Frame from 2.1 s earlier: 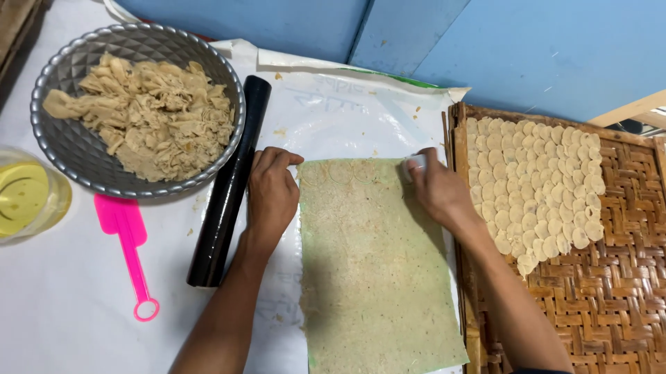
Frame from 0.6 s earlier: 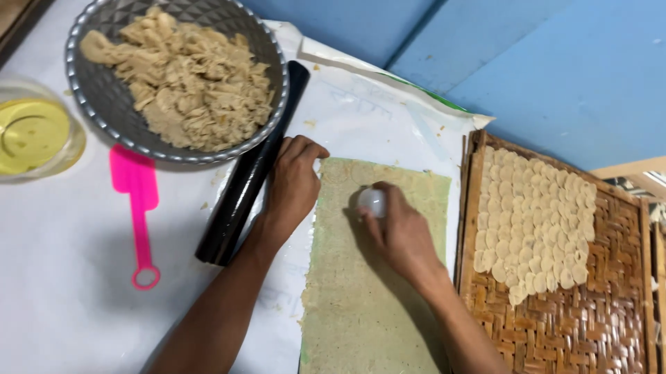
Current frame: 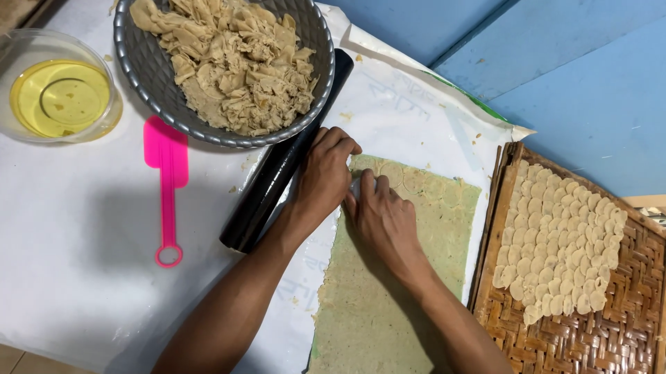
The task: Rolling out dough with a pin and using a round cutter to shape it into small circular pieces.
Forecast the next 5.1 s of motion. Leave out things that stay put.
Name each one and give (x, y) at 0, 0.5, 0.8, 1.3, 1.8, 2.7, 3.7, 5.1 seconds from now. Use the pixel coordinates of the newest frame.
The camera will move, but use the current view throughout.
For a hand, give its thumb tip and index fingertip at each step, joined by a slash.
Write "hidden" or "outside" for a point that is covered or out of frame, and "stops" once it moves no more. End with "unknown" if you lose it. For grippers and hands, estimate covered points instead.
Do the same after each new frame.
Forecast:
small white round cutter: (358, 187) (381, 193) (392, 203) (384, 193) (385, 193) (407, 200) (435, 213) (449, 220)
right hand: (348, 192)/(363, 179) (366, 200)/(377, 184) (381, 209)/(396, 191) (370, 197)/(387, 189) (372, 195)/(388, 189) (396, 201)/(413, 193) (425, 217)/(439, 204) (441, 217)/(452, 210)

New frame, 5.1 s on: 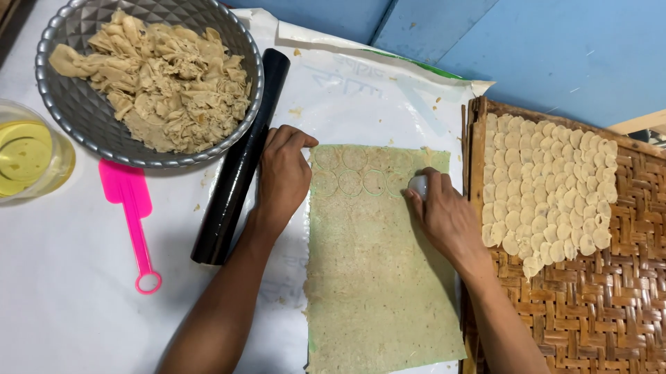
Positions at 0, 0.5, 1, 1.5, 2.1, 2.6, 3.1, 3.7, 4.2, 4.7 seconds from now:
small white round cutter: (419, 187) (421, 182) (448, 193) (439, 185) (464, 177) (460, 164) (464, 150) (320, 189) (318, 188) (359, 192)
left hand: (297, 150)/(315, 147) (298, 149)/(316, 147) (299, 151)/(319, 148) (298, 149)/(320, 147) (303, 154)/(315, 138) (303, 156)/(314, 128) (310, 134)/(304, 99) (300, 143)/(314, 128) stops
right hand: (410, 186)/(422, 177) (409, 182)/(423, 177) (440, 195)/(455, 182) (431, 189)/(446, 180) (458, 171)/(464, 176) (485, 155)/(457, 166) (465, 138)/(470, 137) (308, 194)/(331, 179) (309, 195)/(328, 177) (351, 203)/(360, 179)

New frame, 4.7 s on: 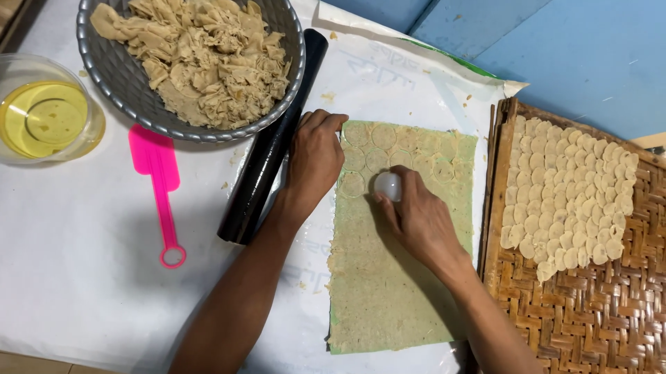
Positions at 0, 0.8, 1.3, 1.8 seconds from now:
small white round cutter: (388, 186) (373, 178) (402, 186) (398, 183)
right hand: (380, 196)/(389, 172) (357, 182)/(378, 168) (394, 191)/(406, 174) (387, 187)/(404, 176)

